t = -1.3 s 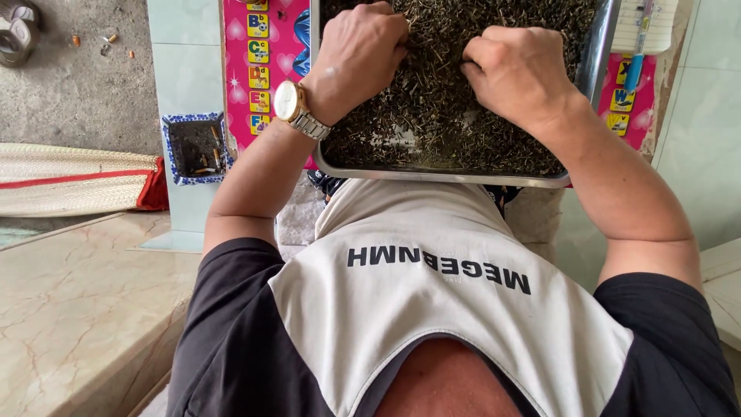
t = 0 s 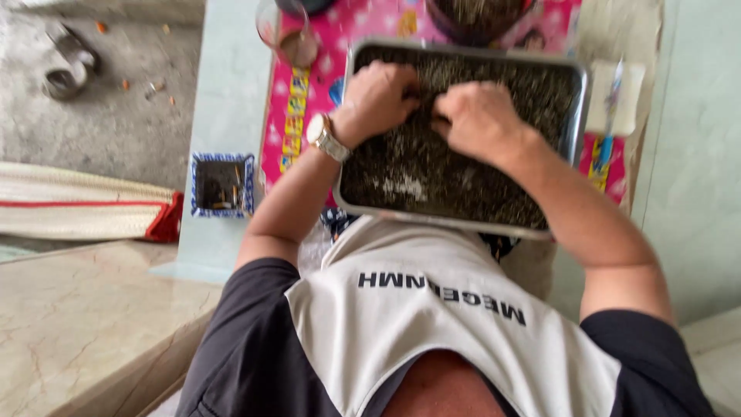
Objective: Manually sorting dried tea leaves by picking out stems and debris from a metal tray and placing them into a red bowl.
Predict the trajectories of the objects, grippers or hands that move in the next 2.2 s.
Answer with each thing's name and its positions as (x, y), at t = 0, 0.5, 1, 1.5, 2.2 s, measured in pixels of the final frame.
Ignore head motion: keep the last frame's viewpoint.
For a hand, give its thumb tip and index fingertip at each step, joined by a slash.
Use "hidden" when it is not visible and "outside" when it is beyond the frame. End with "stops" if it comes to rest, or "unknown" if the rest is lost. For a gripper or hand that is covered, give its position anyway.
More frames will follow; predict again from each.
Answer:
left hand: (414, 99)/(416, 90) (412, 99)/(407, 94) (417, 99)/(416, 95) (423, 120)/(422, 112) (423, 118)/(420, 111)
right hand: (444, 117)/(453, 129) (447, 116)/(448, 114) (441, 114)/(446, 113) (438, 115)/(445, 109) (437, 119)/(443, 117)

